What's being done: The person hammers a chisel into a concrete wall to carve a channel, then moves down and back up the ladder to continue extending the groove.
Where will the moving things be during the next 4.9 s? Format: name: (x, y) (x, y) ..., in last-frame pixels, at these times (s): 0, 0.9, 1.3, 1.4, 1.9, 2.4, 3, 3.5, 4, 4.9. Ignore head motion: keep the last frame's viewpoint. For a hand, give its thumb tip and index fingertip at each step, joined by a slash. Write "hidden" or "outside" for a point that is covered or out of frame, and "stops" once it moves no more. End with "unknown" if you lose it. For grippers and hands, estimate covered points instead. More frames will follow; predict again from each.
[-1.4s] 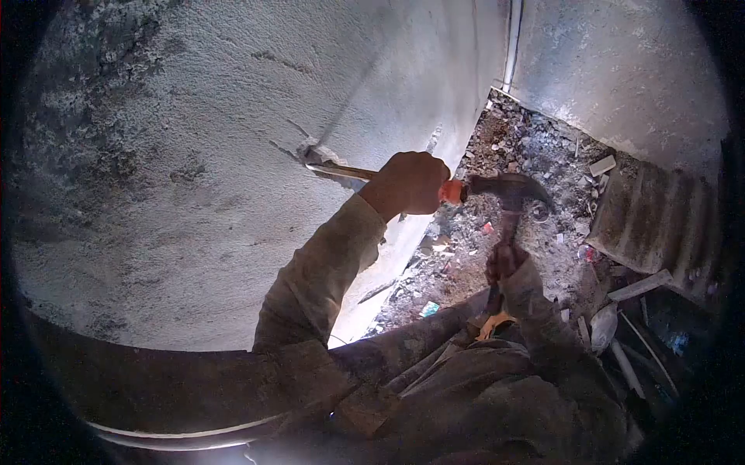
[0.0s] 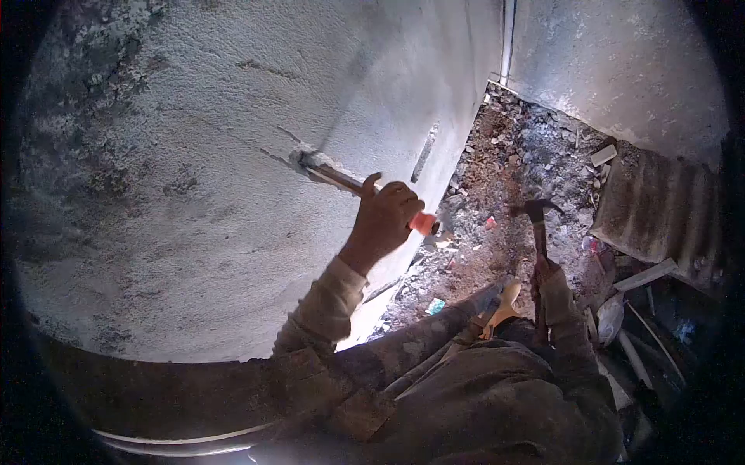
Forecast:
claw hammer: (540, 242) (363, 202) (353, 188) (341, 176) (336, 174) (355, 167) (471, 241) (517, 286) (553, 323) (523, 239)
steel chisel with orange grip: (370, 195) (372, 273) (372, 296) (374, 302) (380, 311) (379, 309) (378, 303) (375, 213) (281, 143) (267, 128)
left hand: (408, 219)/(417, 210) (399, 345)/(399, 340) (389, 318)/(387, 310) (392, 323)/(390, 315) (396, 332)/(395, 324) (394, 329)/(393, 323) (396, 323)/(396, 315) (398, 208)/(385, 204) (314, 135)/(304, 137) (293, 114)/(289, 109)
right hand: (543, 255)/(536, 269) (395, 210)/(395, 203) (373, 203)/(373, 198) (369, 201)/(373, 199) (364, 199)/(372, 196) (362, 197)/(364, 185) (482, 260)/(489, 256) (573, 336)/(578, 337) (561, 343)/(567, 346) (537, 276)/(541, 265)

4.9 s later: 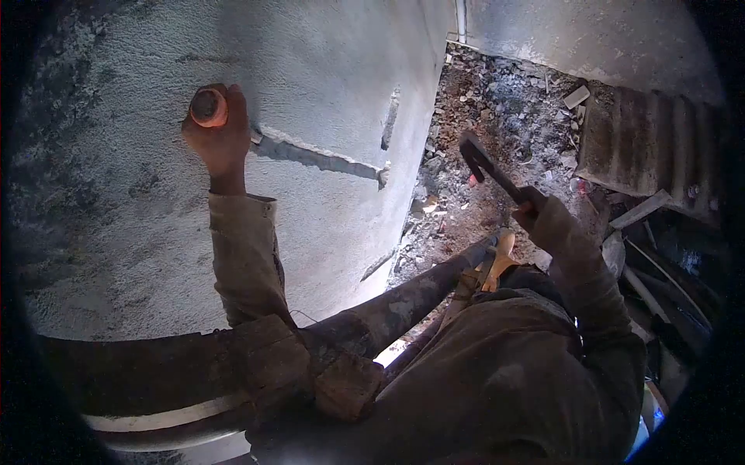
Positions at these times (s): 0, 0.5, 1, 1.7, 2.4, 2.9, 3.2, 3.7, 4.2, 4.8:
claw hammer: (496, 176) (355, 36) (165, 19) outside (267, 76) outside (180, 53) (279, 74) (234, 4) (319, 72)
steel chisel with orange grip: (211, 110) (210, 110) (210, 108) (213, 110) (215, 117) (215, 111) (216, 110) (219, 115) (216, 111) (256, 135)
left hand: (233, 92)/(228, 89) (232, 89)/(228, 91) (227, 89)/(225, 93) (233, 92)/(230, 100) (233, 97)/(228, 103) (236, 97)/(229, 104) (235, 94)/(232, 100) (240, 90)/(234, 96) (238, 98)/(230, 105) (277, 128)/(269, 124)
right hand: (519, 212)/(521, 201) (423, 111)/(429, 99) (306, 133)/(349, 71) (290, 81)/(340, 33) (335, 104)/(353, 69) (302, 78)/(337, 58) (335, 128)/(324, 71) (325, 109)/(355, 96) (290, 121)/(326, 87) (399, 142)/(415, 131)

